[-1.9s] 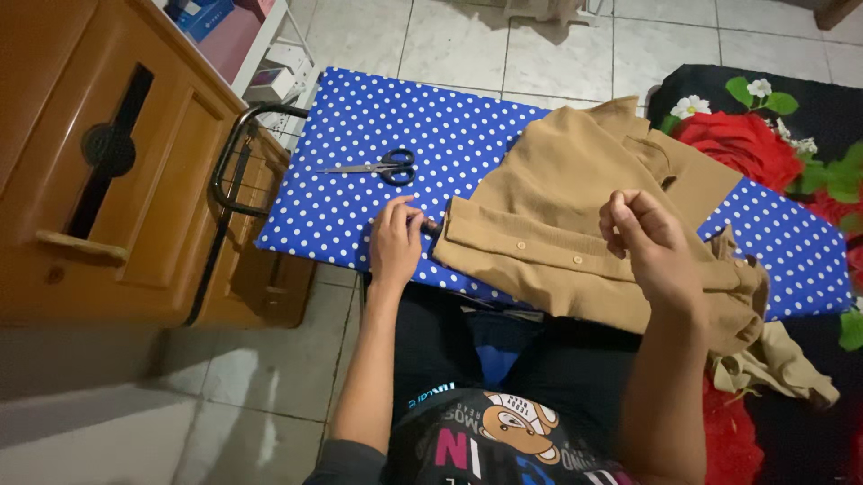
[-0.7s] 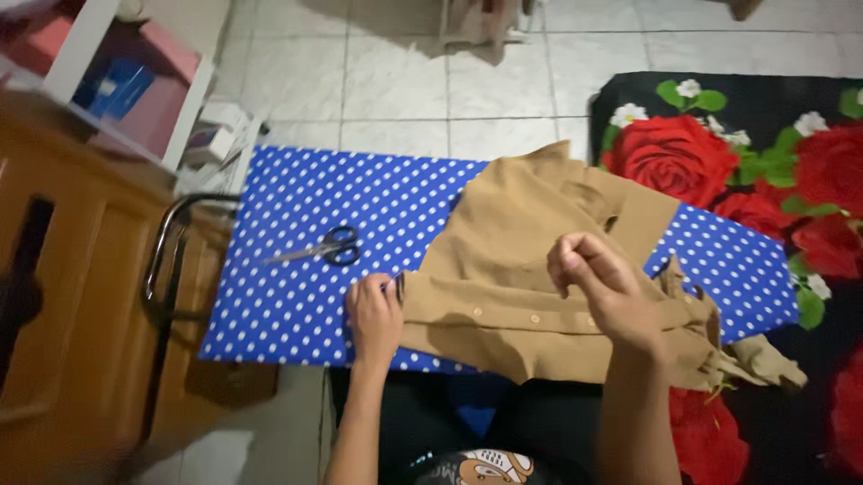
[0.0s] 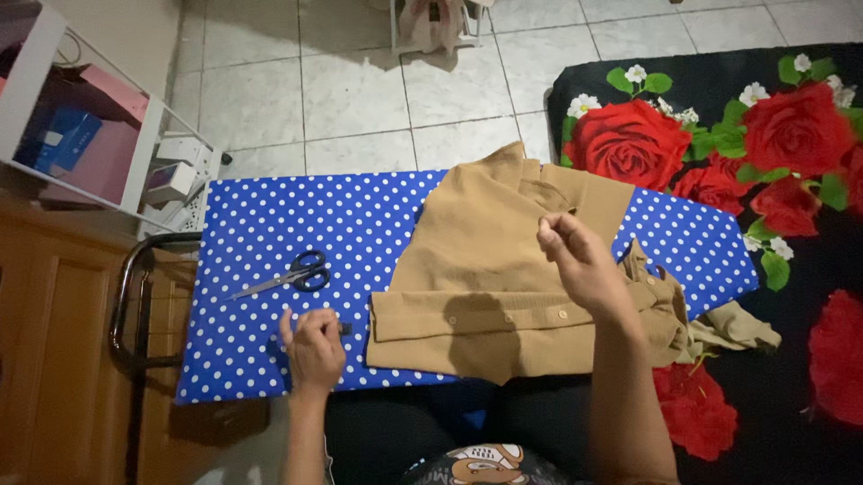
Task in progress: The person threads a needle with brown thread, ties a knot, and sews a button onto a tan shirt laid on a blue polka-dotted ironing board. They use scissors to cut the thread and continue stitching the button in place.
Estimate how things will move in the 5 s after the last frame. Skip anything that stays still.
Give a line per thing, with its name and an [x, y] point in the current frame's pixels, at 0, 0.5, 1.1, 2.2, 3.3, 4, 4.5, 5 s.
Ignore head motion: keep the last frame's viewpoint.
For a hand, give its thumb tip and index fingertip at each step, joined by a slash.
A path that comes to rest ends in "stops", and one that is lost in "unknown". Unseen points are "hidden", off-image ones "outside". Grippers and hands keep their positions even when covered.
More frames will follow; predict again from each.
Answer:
brown thread spool: [343, 329] hidden hidden hidden [306, 306] stops
strand of brown thread: hidden hidden hidden hidden [493, 282] [528, 280] [537, 291] [537, 287]
left hand: [333, 321]/[330, 318] [326, 307]/[322, 303] [313, 279]/[310, 278] [311, 308]/[305, 310] [486, 292]/[483, 288] [495, 289]/[494, 288] [508, 298]/[505, 297] [493, 288]/[491, 286]
right hand: [541, 231]/[536, 237] [523, 233]/[519, 238] [541, 232]/[537, 238] [561, 233]/[555, 241] [497, 276]/[495, 274] [570, 266]/[569, 259] [595, 254]/[599, 249] [590, 289]/[579, 286]

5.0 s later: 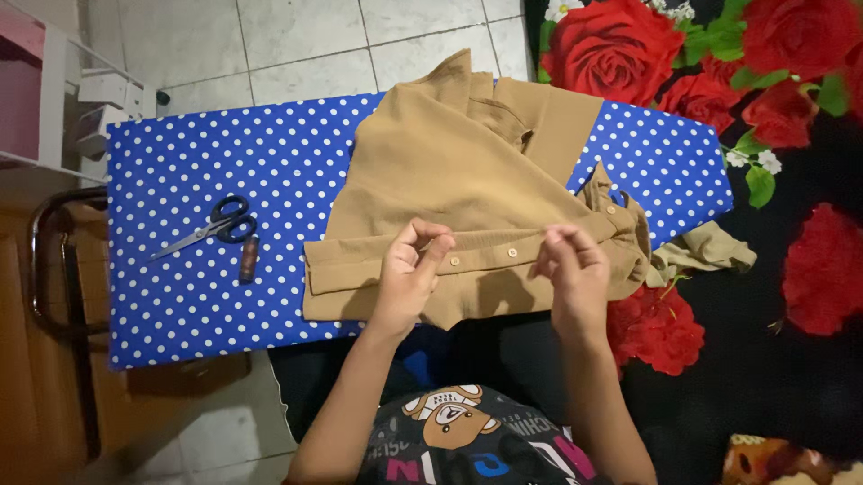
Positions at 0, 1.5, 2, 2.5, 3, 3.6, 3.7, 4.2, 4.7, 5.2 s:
black-handled scissors: [210, 230] [210, 230] [210, 230] [210, 230] [210, 230] [202, 189] [256, 179] [390, 318] [435, 302] [445, 301]
strand of brown thread: [496, 236] [430, 263] [411, 254] [334, 273] hidden hidden hidden hidden [408, 288] [415, 290]
left hand: [446, 239]/[445, 237] [398, 276]/[392, 274] [405, 263]/[401, 263] [333, 294]/[331, 294] [225, 319]/[232, 317] [185, 309]/[193, 307] [189, 303]/[198, 300] [326, 269]/[323, 266] [391, 290]/[387, 286] [398, 291]/[392, 289]
right hand: [554, 235]/[543, 232] [463, 226]/[454, 209] [424, 236]/[414, 256] [337, 247]/[336, 254] [247, 221]/[240, 216] [241, 197]/[227, 174] [279, 216]/[280, 186] [432, 333]/[411, 372] [470, 323]/[448, 351] [471, 336]/[466, 350]

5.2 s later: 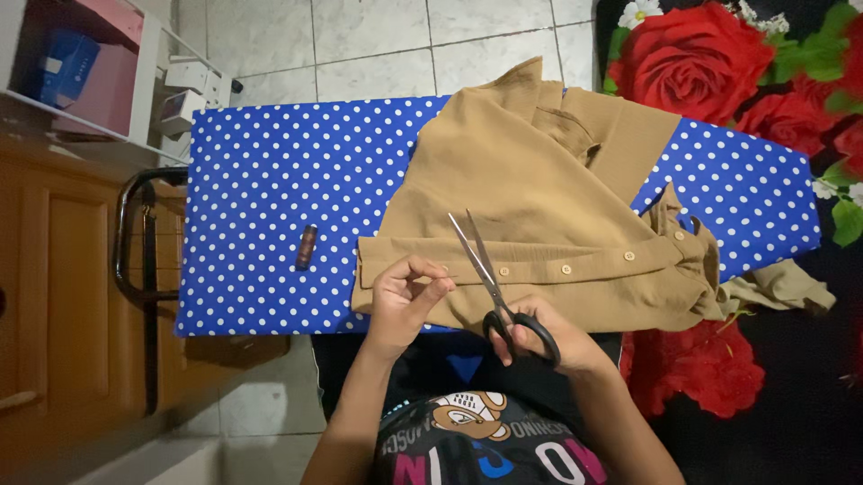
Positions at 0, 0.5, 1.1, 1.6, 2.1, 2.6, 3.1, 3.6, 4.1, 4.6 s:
black-handled scissors: [496, 296] [493, 304] [491, 303] [495, 294] [504, 249] [344, 185] [334, 197] stops
left hand: [448, 282]/[443, 280] [449, 281]/[445, 282] [455, 286]/[454, 285] [459, 279]/[460, 273] [437, 276]/[438, 270] [339, 281]/[344, 276] [313, 270]/[323, 263] [310, 272]/[320, 268] [305, 273]/[318, 268] [327, 263]/[335, 258]
right hand: [521, 334]/[511, 349] [516, 340]/[508, 362] [522, 332]/[515, 359] [524, 317]/[501, 348] [487, 275]/[518, 288] [369, 198]/[376, 182] [303, 247]/[304, 249] [296, 180]/[307, 180] [338, 217]/[348, 191] [339, 225]/[337, 213]

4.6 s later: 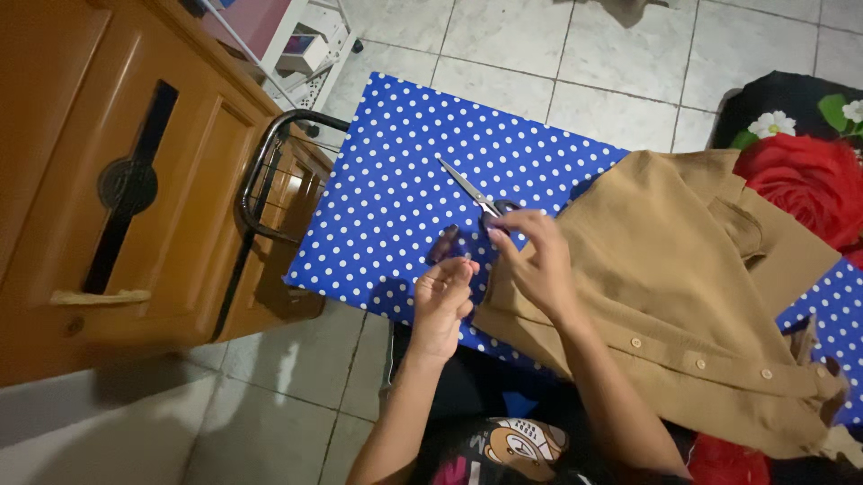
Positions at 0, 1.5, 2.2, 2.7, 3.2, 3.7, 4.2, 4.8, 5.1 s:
sewing needle: hidden hidden [798, 316] [792, 354] [796, 322] [786, 334] [760, 319] [771, 332] [764, 326]
strand of brown thread: hidden [751, 379] [823, 357] [802, 364] [811, 341] [807, 344] [825, 353] [810, 349] [807, 347]
left hand: [464, 269]/[469, 266] [754, 391]/[747, 386] [776, 333]/[773, 321] [780, 363]/[768, 355] [771, 343]/[768, 329] [772, 346]/[755, 327] [760, 343]/[755, 332] [771, 352]/[756, 340] [765, 348]/[750, 334]
right hand: [493, 237]/[493, 224] [746, 388]/[742, 383] [831, 363]/[833, 359] [808, 370]/[820, 362] [832, 356]/[810, 341] [813, 354]/[814, 346] [837, 358]/[850, 371] [815, 352]/[836, 368] [813, 353]/[836, 365]

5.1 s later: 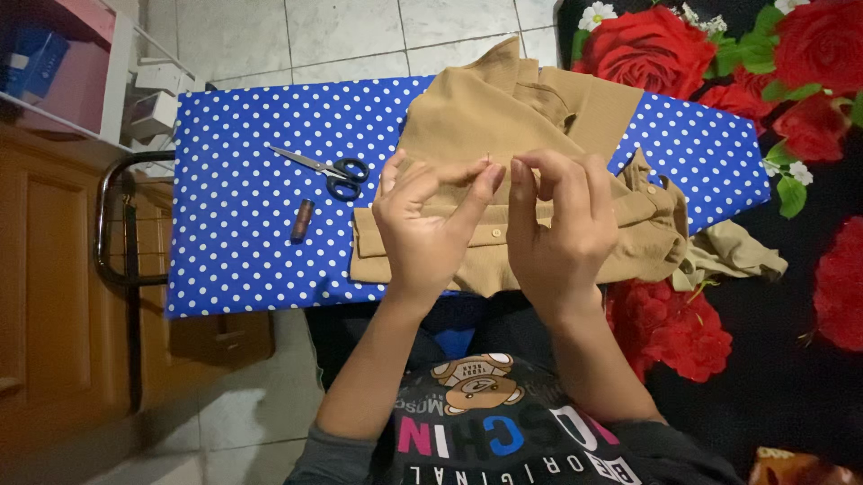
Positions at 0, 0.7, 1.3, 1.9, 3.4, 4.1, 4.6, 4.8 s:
sewing needle: [487, 158] [476, 160] [469, 152] [485, 167] [493, 172] [490, 169] stops
strand of brown thread: [510, 158] [496, 170] [489, 164] [505, 169] [502, 176] [516, 165] [504, 164] [507, 170]
left hand: [495, 176]/[483, 170] [491, 172]/[481, 174] [480, 170]/[476, 169] [492, 187]/[486, 182] [491, 192]/[490, 191] [493, 190]/[486, 191] [487, 185]/[487, 173] [489, 188]/[489, 178]
right hand: [520, 161]/[529, 161] [505, 174]/[513, 168] [502, 168]/[509, 163] [513, 170]/[517, 165] [509, 177]/[518, 174] [525, 167]/[529, 164] [515, 165]/[523, 167] [517, 169]/[526, 169]

